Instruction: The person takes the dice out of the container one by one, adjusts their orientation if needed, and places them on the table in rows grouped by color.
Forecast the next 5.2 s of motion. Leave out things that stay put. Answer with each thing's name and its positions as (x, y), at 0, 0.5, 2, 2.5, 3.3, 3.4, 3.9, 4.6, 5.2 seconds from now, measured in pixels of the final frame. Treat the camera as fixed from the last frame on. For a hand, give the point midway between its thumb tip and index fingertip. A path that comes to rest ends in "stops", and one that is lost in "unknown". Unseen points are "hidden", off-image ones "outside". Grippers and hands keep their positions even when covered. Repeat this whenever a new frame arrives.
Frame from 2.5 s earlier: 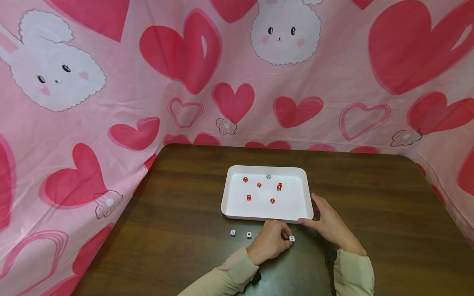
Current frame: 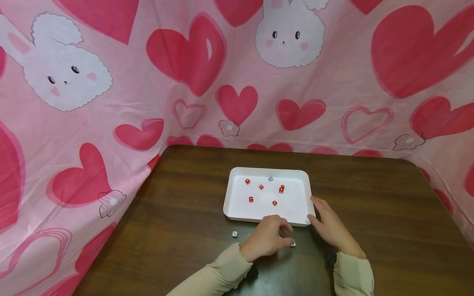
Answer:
left hand: (293, 239) (265, 194) (273, 177) (272, 179) (272, 188) (272, 189) (272, 190) (273, 189) (273, 185)

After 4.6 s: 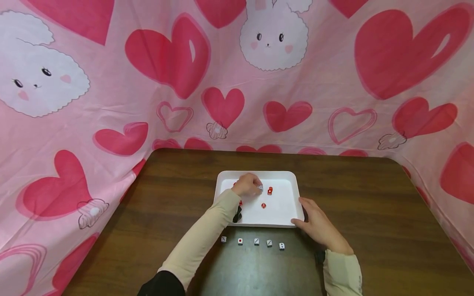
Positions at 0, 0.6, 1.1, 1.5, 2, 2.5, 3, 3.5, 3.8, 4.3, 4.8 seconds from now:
white die with blue pips: (261, 187) (260, 183) (262, 179) (263, 178) (266, 181) (271, 192) (275, 208) (281, 222) (285, 229) (289, 237) (293, 242)
left hand: (261, 191) (262, 187) (264, 183) (266, 182) (269, 185) (274, 198) (278, 214) (283, 228) (287, 235) (291, 244) (295, 249)

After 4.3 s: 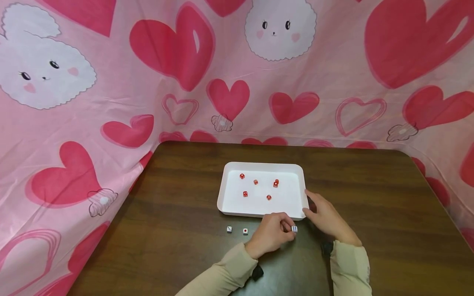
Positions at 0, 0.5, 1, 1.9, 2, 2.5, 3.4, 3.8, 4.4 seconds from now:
white die with blue pips: (294, 229) (298, 234) stops
left hand: (296, 235) (300, 240) (300, 241) (299, 241) (299, 242) (299, 236) (214, 184) (225, 191) (224, 192)

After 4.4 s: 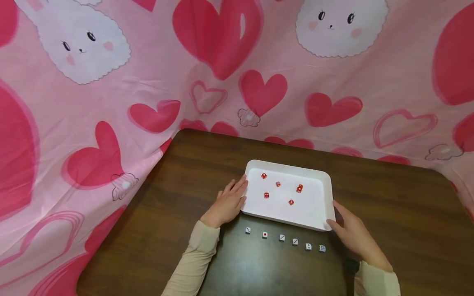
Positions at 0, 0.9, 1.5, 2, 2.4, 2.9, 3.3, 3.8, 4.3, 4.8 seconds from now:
right hand: (332, 214) (328, 199) (278, 192) (271, 196) (270, 198) (268, 200) (268, 202) (268, 201) (269, 198) (270, 196)

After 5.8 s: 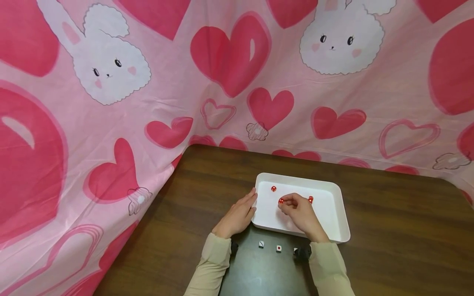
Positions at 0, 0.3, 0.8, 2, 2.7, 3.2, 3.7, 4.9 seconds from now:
translucent red die: (281, 201) (282, 202) (282, 205) (278, 222) (270, 238) (263, 251) (262, 259) (260, 261)
right hand: (281, 205) (282, 206) (281, 208) (276, 227) (269, 245) (262, 257) (263, 264) (262, 267)

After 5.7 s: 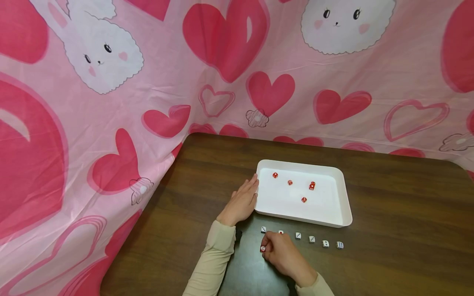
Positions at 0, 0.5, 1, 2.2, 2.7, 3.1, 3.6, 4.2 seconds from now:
right hand: (265, 256) (265, 256) (264, 256) (281, 205) (290, 182) (293, 168) (293, 161) (284, 163)

